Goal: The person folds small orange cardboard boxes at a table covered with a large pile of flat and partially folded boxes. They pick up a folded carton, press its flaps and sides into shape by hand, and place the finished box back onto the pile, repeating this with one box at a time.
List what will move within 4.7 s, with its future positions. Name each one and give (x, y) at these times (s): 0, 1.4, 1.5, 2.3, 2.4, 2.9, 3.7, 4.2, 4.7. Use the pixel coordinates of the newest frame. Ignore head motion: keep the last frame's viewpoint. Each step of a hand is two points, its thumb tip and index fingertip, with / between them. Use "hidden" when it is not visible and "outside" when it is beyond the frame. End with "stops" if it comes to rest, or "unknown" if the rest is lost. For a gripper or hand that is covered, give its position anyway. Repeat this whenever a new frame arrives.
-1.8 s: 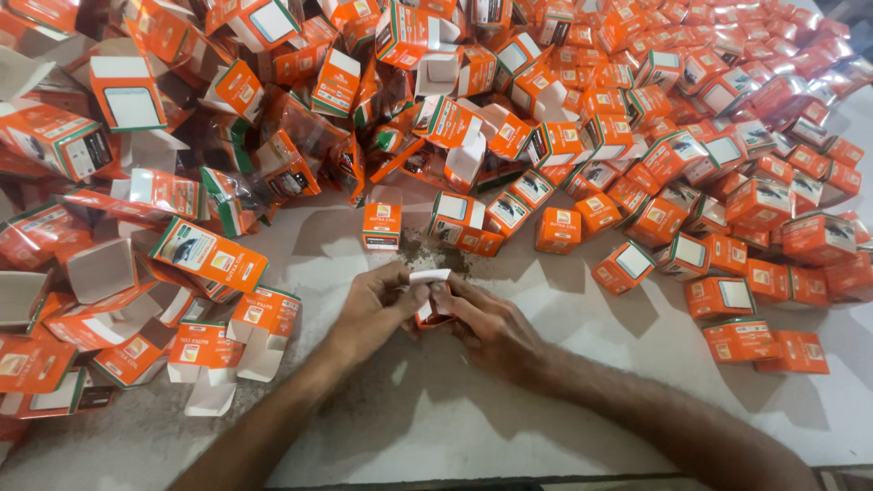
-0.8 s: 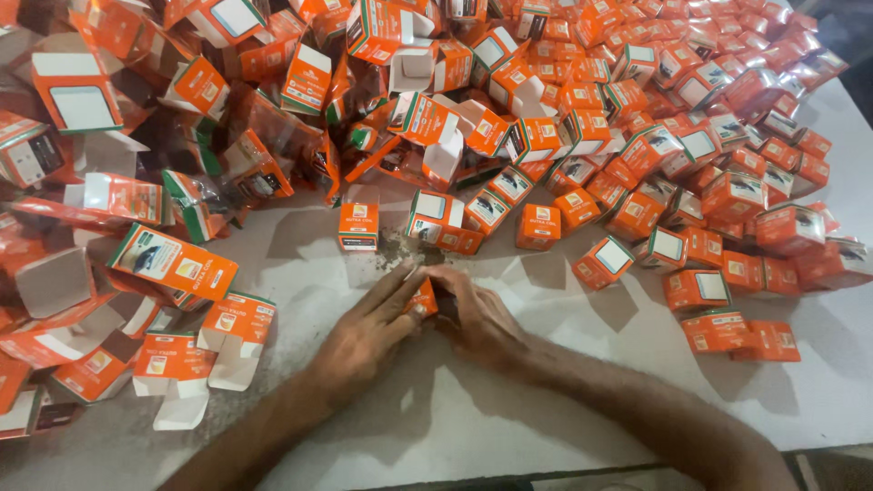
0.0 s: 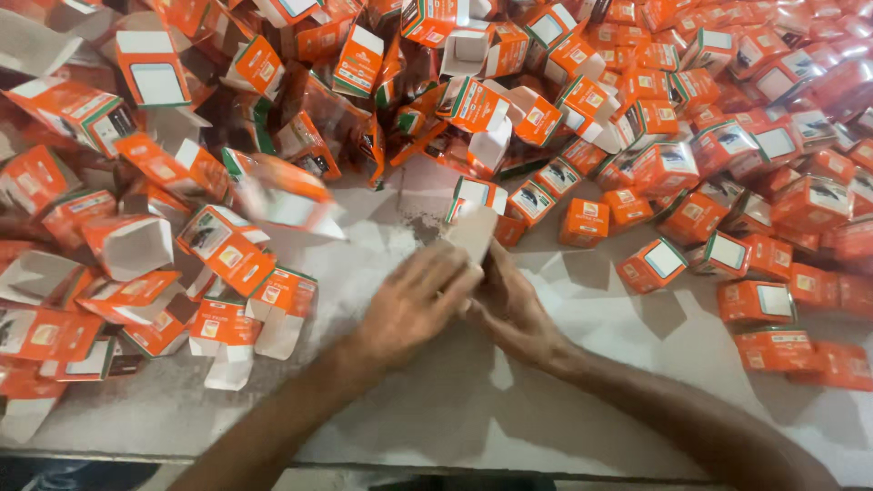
small orange carton: (471, 252) (448, 277) (452, 272) (450, 272) (451, 272) (465, 281) (516, 240) (606, 151) (606, 151)
small orange carton: hidden (388, 216) (388, 216) (388, 216) (388, 216) (388, 216) (391, 207) (461, 277) (451, 291)
left hand: (447, 300)/(465, 260) (451, 282)/(445, 255) (447, 273)/(435, 234) (448, 267)/(449, 264) (452, 268)/(453, 258) (446, 303)/(453, 281) (418, 277)/(419, 232) (411, 259)/(426, 237) (339, 168)/(327, 141)
right hand: (465, 305)/(477, 237) (462, 319)/(461, 271) (457, 317)/(467, 264) (460, 304)/(460, 270) (458, 303)/(462, 271) (468, 310)/(480, 266) (497, 265)/(523, 232) (463, 309)/(469, 241) (454, 317)/(460, 267)

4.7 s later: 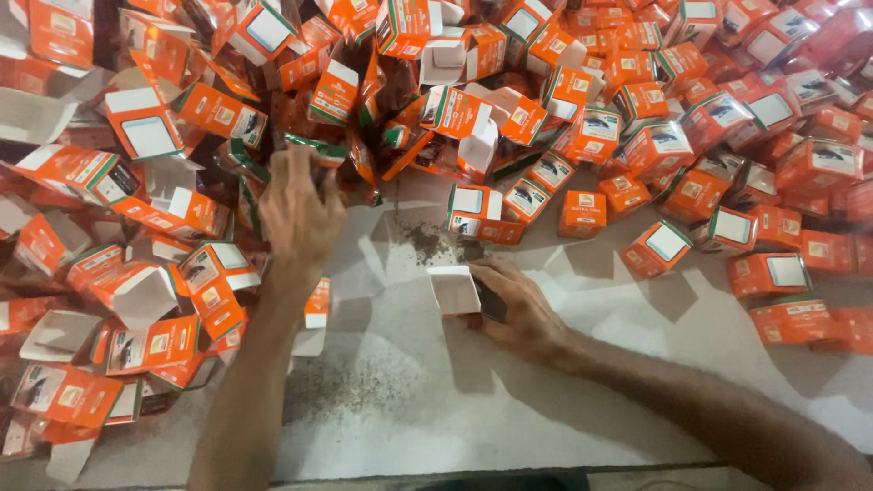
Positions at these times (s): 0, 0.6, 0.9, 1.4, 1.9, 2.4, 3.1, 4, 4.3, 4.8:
small orange carton: (457, 293) (462, 284) (458, 285) (451, 280) (451, 284) (457, 294) (461, 286) (576, 178) (595, 169) (595, 169)
small orange carton: (475, 206) (475, 206) (475, 206) (475, 206) (475, 206) (475, 206) (475, 206) (477, 205) (481, 240) (458, 282)
orange and green plastic pouch: (312, 157) (463, 295) (458, 285) hidden hidden hidden hidden hidden hidden hidden
left hand: (333, 186)/(318, 162) (462, 311)/(460, 280) (449, 288)/(442, 265) (439, 293)/(448, 273) (440, 280)/(443, 278) (451, 320)/(455, 277) (453, 308)/(452, 296) (467, 252)/(464, 204) (469, 272)/(476, 224) (381, 194)/(369, 149)
right hand: (462, 319)/(463, 269) (480, 311)/(466, 268) (476, 310)/(469, 271) (472, 315)/(465, 278) (471, 314)/(464, 279) (477, 320)/(482, 276) (474, 317)/(480, 272) (540, 235)/(587, 195) (490, 296)/(478, 272) (468, 315)/(465, 261)

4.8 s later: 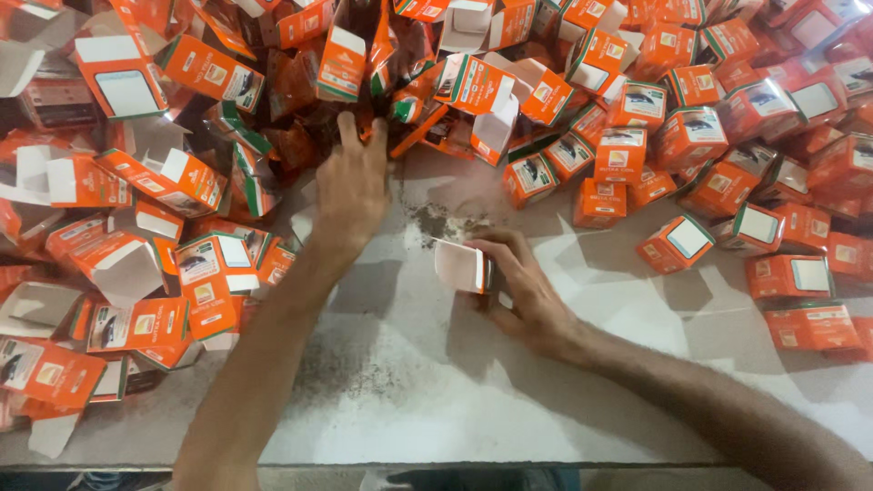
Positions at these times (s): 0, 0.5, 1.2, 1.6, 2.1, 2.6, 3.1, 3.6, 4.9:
small orange carton: (465, 267) (488, 267) (477, 255) (469, 253) (464, 259) (472, 268) (472, 265) (494, 249) hidden
small orange carton: (340, 207) (340, 207) (340, 207) (340, 207) (340, 207) (340, 207) (340, 207) (340, 207) (468, 268)
orange and green plastic pouch: (360, 140) (471, 291) (475, 266) (474, 265) hidden hidden hidden hidden hidden
left hand: (385, 168)/(374, 118) (455, 297)/(445, 287) (482, 274)/(471, 256) (470, 252)/(470, 229) (454, 256)/(467, 249) (451, 292)/(478, 259) (466, 286)/(470, 269) (441, 267)/(442, 236) (417, 245)/(419, 215)
right hand: (472, 301)/(473, 245) (478, 293)/(477, 254) (479, 294)/(484, 245) (478, 295)/(493, 237) (490, 292)/(474, 253) (487, 298)/(492, 258) (482, 296)/(494, 254) (506, 258)/(513, 217) (470, 296)/(477, 247)

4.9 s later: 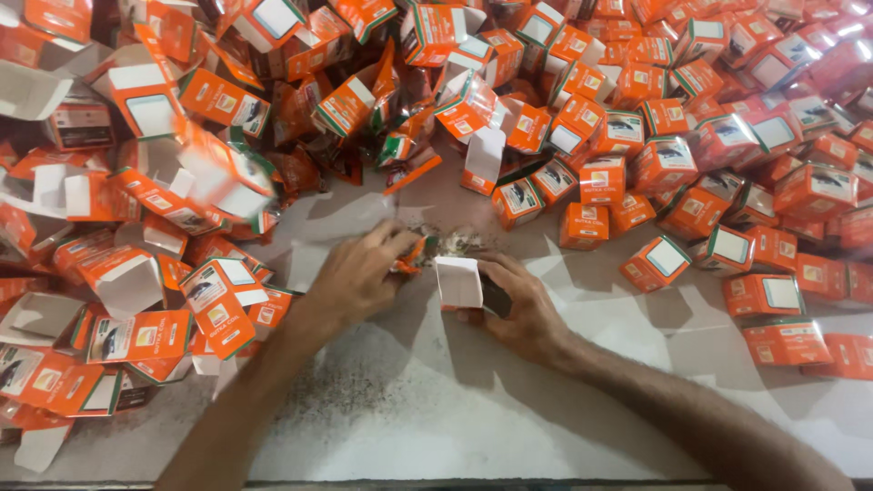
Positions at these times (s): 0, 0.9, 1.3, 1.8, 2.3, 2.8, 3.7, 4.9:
small orange carton: hidden (381, 227) (381, 227) (381, 227) (381, 227) (381, 227) (381, 227) (474, 264)
orange and green plastic pouch: (412, 255) (453, 283) (458, 279) (462, 275) hidden hidden hidden hidden
left hand: (410, 266)/(413, 236) (454, 279)/(449, 251) (462, 273)/(449, 244) (454, 270)/(448, 262) (445, 279)/(447, 267) (450, 284)/(459, 259) (449, 313)/(455, 300) (439, 206)/(429, 151)
right hand: (461, 315)/(469, 267) (465, 308)/(456, 268) (475, 310)/(466, 256) (474, 305)/(490, 236) (475, 307)/(460, 261) (474, 309)/(480, 276) (474, 316)/(477, 257) (479, 295)/(495, 225)

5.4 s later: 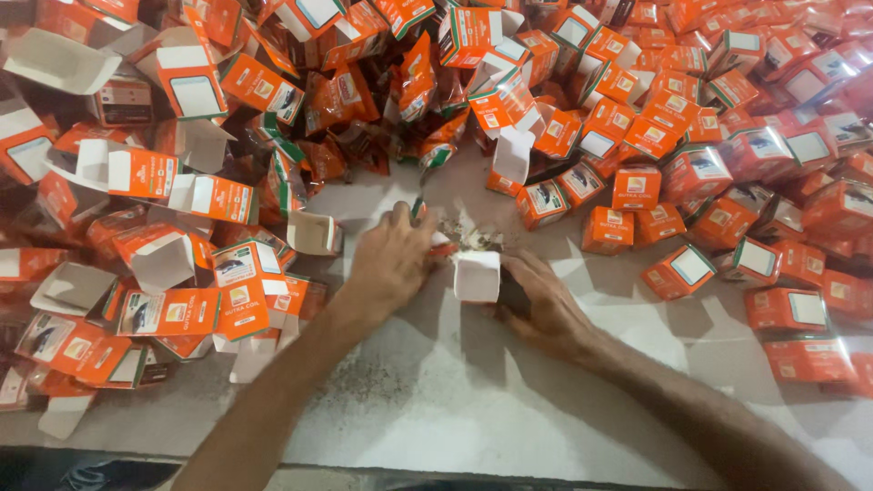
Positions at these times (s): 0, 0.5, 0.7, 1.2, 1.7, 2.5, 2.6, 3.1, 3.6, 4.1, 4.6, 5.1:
small orange carton: (477, 277) (497, 281) (485, 273) (478, 274) (474, 274) (486, 280) (485, 281) (480, 285) (590, 151) stops
small orange carton: (314, 235) (314, 235) (314, 235) (314, 235) (314, 235) (314, 235) (314, 235) (314, 235) (472, 278) (500, 271) (488, 284) (487, 273)
orange and green plastic pouch: (431, 240) (488, 279) (483, 283) (482, 280) hidden hidden hidden hidden hidden hidden hidden hidden
orange and green plastic pouch: (442, 142) (442, 142) (442, 142) (442, 142) (442, 142) (442, 142) (442, 142) (442, 142) (442, 142) (458, 164) (426, 263) (485, 292)
left hand: (424, 255)/(429, 216) (476, 307)/(480, 289) (471, 306)/(483, 272) (474, 275)/(455, 245) (461, 282)/(476, 257) (468, 301)/(476, 282) (475, 299)/(474, 286) (446, 320)/(468, 300) (437, 277)/(449, 249) (447, 218)/(468, 168) (437, 287)/(433, 269) (472, 325)/(481, 287)
right hand: (491, 309)/(491, 255) (497, 313)/(490, 264) (499, 308)/(489, 262) (492, 310)/(489, 261) (494, 310)/(486, 266) (495, 310)/(507, 273) (494, 312)/(506, 274) (494, 302)/(494, 256) (474, 320)/(494, 243) (492, 295)/(499, 246) (490, 310)/(484, 264) (485, 316)/(486, 269)

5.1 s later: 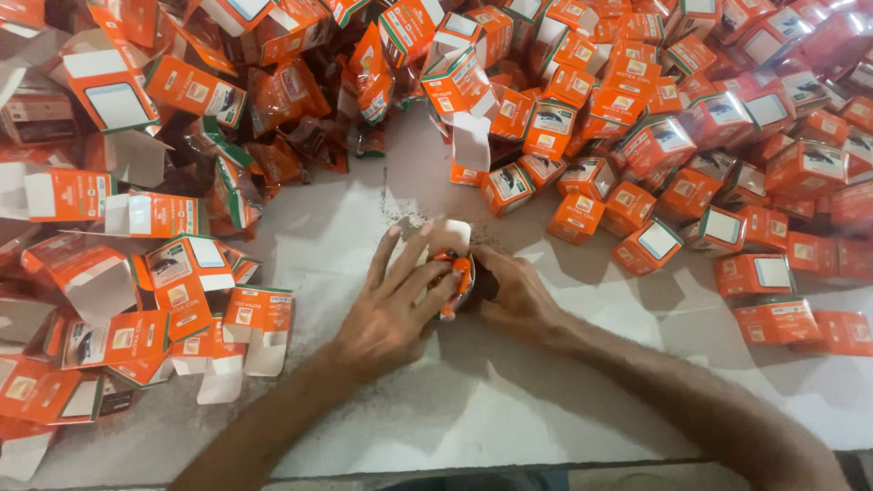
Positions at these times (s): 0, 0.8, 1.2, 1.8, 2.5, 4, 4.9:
small orange carton: (456, 262) (447, 262) (447, 260) (465, 263) (455, 257) (555, 159) hidden
small orange carton: (469, 150) (469, 150) (469, 150) (469, 150) (469, 150) (469, 150) (461, 235)
orange and green plastic pouch: (454, 282) (440, 263) hidden hidden hidden hidden hidden
left hand: (446, 315)/(451, 277) (447, 260)/(452, 242) (441, 252)/(456, 245) (456, 281)/(462, 256) (451, 270)/(444, 259) (430, 245)/(432, 227) (373, 189)/(378, 167)
right hand: (460, 305)/(458, 257) (468, 297)/(464, 254) (470, 291)/(458, 255) (479, 286)/(486, 240) (458, 281)/(476, 237) (534, 199)/(551, 162) (463, 268)/(476, 218)

